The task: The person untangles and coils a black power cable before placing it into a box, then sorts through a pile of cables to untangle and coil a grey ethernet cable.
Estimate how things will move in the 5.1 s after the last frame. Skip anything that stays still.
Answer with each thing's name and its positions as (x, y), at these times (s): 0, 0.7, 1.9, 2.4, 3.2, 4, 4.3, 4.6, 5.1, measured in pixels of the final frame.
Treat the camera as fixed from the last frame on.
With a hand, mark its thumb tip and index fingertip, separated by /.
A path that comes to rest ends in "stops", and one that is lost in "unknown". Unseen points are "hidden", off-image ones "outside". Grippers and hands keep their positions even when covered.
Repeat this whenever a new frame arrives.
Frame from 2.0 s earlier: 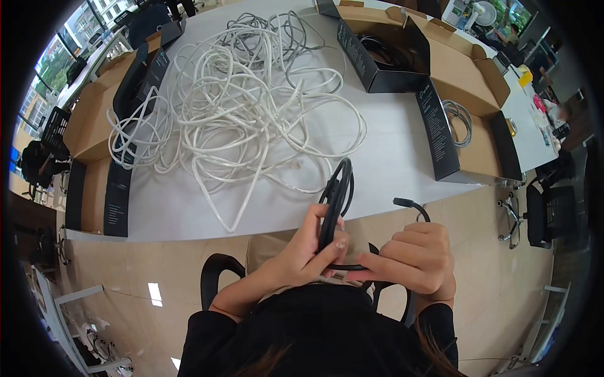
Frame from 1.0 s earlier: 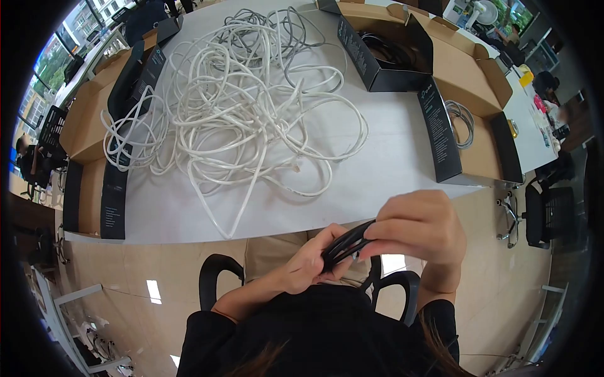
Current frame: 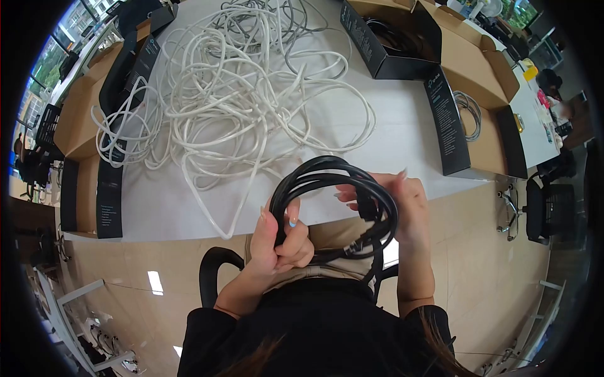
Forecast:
black power cable: (334, 207) (332, 196) (351, 223) (322, 250) (264, 240) (371, 164) (380, 132) (353, 111) (185, 5)
empty cardboard box with teal lid: (91, 156) (91, 156) (91, 156) (91, 156) (91, 156) (87, 146) (68, 154) (70, 185) (74, 189)
left hand: (253, 208)/(292, 219) (267, 190)/(296, 197) (315, 234)/(332, 235) (289, 273)/(309, 262) (218, 244)/(224, 213) (117, 74)/(108, 72) (64, 99)/(59, 100) (66, 163)/(53, 166) (81, 177)/(62, 180)
right hand: (410, 171)/(353, 176) (389, 224)/(377, 142) (380, 188)/(404, 157) (334, 260)/(338, 225) (311, 237)/(299, 190) (412, 163)/(410, 149) (420, 136)/(418, 125) (399, 110)/(393, 98) outside

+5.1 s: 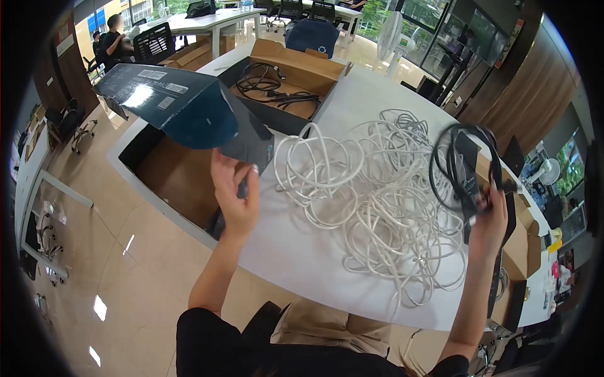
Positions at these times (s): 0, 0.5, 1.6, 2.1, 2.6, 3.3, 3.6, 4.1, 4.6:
black power cable: (465, 170) (314, 65) (293, 95) hidden hidden hidden hidden hidden hidden
empty cardboard box with teal lid: (189, 149) (184, 149) (180, 152) (188, 126) (209, 122) stops
tangled pile of white cables: (382, 212) (382, 212) (382, 212) (382, 212) (382, 212) (382, 212) (382, 212) (382, 212) (394, 216)
left hand: (252, 172)/(220, 146) (256, 192)/(223, 160) (259, 186)/(239, 160) (258, 126)/(241, 102) (285, 95)/(281, 87) (400, 301)/(409, 270) (424, 302)/(428, 270) (409, 301)/(424, 261) (377, 261)/(381, 242)
right hand: (495, 190)/(493, 185) (333, 57)/(337, 54) (295, 98)/(308, 75) (437, 178)/(437, 147) (495, 281)/(488, 273) (462, 295)/(474, 280) (434, 297)/(451, 280) (437, 302)/(438, 290) (448, 299)/(457, 283)

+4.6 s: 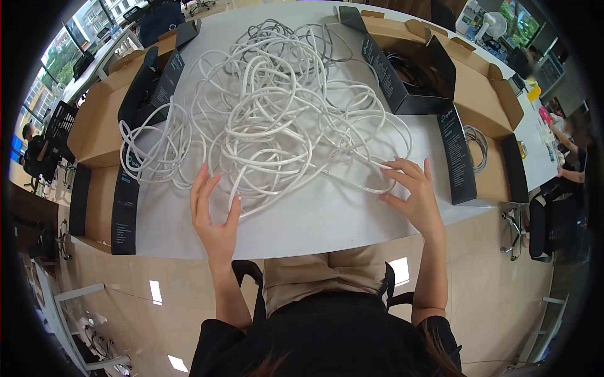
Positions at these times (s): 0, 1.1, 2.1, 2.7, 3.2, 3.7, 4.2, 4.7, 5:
tangled grey ethernet cable: (288, 49) (302, 55) (313, 51) (329, 71) (340, 84) (340, 74) (382, 63) (398, 79) (399, 87)
tangled pile of white cables: (264, 132) (187, 182) (229, 136) (235, 136) (230, 133) (224, 134) (213, 140) (222, 143) (235, 149)
left hand: (234, 197)/(217, 176) (177, 352)/outside (283, 214)/(271, 176) (246, 192)/(241, 177) (347, 117)/(344, 89) (304, 109)/(301, 92) (251, 75)/(246, 73) (290, 96)/(282, 55) (356, 149)/(366, 97)
right hand: (386, 197)/(386, 172) (356, 126)/(356, 125) (416, 44)/(399, 49) (366, 148)/(369, 149) (392, 84)/(397, 83) (381, 53)/(382, 74) (491, 53)/(478, 60) (506, 72)/(489, 80) (501, 88)/(485, 92)

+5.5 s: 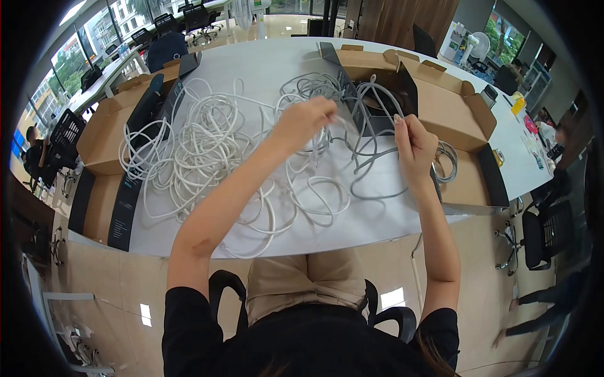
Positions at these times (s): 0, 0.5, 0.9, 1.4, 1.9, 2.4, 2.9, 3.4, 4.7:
tangled grey ethernet cable: (361, 127) (372, 139) (377, 163) (385, 123) (332, 92) (278, 109) (266, 129) (292, 144) (344, 128)
tangled pile of white cables: (215, 153) (210, 151) (206, 155) (206, 155) (206, 155) (206, 155) (206, 155) (206, 155) (191, 152)
left hand: (329, 121)/(331, 111) (253, 83)/(253, 72) (332, 145)/(320, 137) (310, 58)/(314, 65) (165, 28)/(174, 30) (160, 68)/(165, 71) (180, 181)/(188, 177) (313, 211)/(322, 184) (264, 85)/(255, 96)
right hand: (396, 120)/(402, 136) (498, 131)/(486, 135) (501, 143)/(487, 149) (561, 200)/(546, 211) (517, 165)/(507, 172) (397, 96)/(391, 103) (340, 93)/(331, 83) (295, 135)/(303, 127) (380, 107)/(376, 85)

